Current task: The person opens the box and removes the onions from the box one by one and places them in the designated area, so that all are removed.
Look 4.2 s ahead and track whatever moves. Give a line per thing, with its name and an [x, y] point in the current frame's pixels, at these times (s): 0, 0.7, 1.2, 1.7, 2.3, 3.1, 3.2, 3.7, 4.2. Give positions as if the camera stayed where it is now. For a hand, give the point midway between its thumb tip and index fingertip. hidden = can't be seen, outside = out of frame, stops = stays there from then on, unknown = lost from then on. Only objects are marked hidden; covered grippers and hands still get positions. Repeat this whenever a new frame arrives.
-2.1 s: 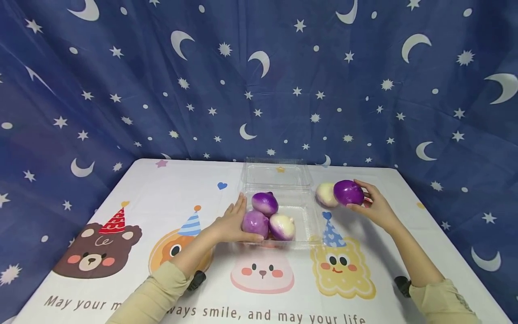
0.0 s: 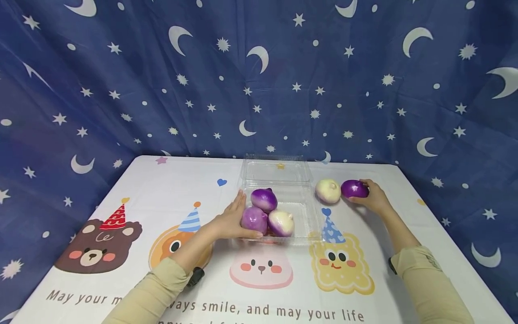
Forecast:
right hand: [355, 189] [356, 188] [354, 182] [340, 182] [311, 194] [284, 208] [281, 209] [280, 213] [278, 218]

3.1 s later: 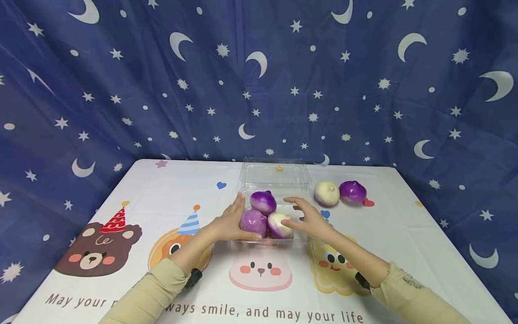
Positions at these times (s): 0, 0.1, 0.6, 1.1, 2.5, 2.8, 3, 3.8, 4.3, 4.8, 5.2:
white and purple onion: [279, 225] [279, 225] [280, 224] [280, 224] [293, 209] [297, 205] [301, 203] [319, 198] [339, 192] [359, 190] [372, 187]
right hand: [283, 210] [281, 211] [279, 215] [277, 220] [291, 204] [296, 199] [300, 197] [321, 195] [341, 190] [362, 187] [374, 186]

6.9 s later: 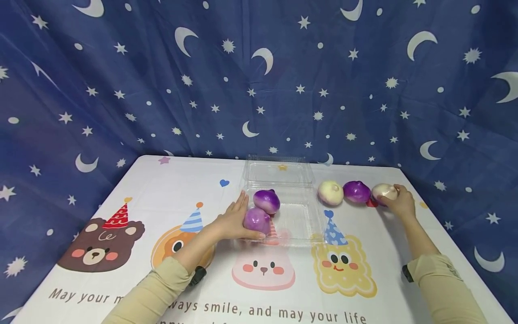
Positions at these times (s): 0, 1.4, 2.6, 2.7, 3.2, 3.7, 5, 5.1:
right hand: [388, 191] [387, 190] [382, 177] [378, 176] [350, 171] [321, 171] [274, 193] [273, 193]

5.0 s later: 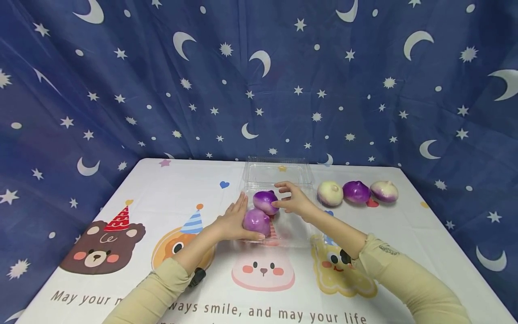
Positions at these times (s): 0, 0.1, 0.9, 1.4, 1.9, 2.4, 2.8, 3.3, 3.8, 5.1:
dark purple onion with pale base: [266, 202] [266, 202] [266, 202] [266, 202] [269, 199] [274, 202] [287, 200] [305, 197] [321, 199] [341, 207]
right hand: [273, 194] [272, 194] [271, 197] [268, 200] [273, 197] [280, 201] [290, 199] [310, 196] [324, 199] [343, 206]

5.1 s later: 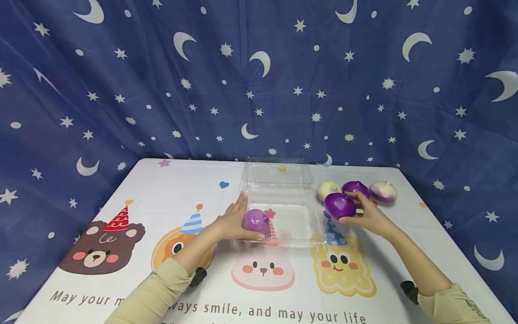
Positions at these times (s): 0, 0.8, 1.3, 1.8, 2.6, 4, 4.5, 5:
right hand: [342, 206] [337, 213] [337, 214] [337, 214] [335, 201] [275, 216] [269, 209] [264, 214]

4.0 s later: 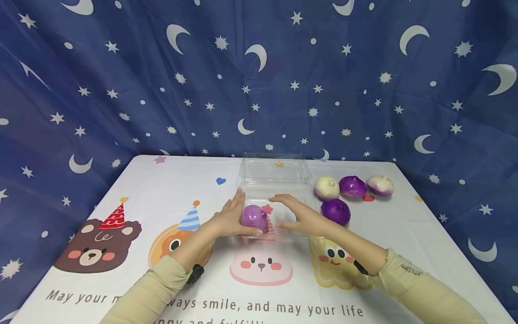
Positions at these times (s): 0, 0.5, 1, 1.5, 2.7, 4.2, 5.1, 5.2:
light purple onion: [253, 219] [253, 219] [253, 219] [253, 218] [256, 217] [269, 205] [302, 205] [307, 204]
right hand: [273, 212] [267, 205] [261, 210] [255, 215] [253, 213] [270, 198] [304, 197] [308, 196]

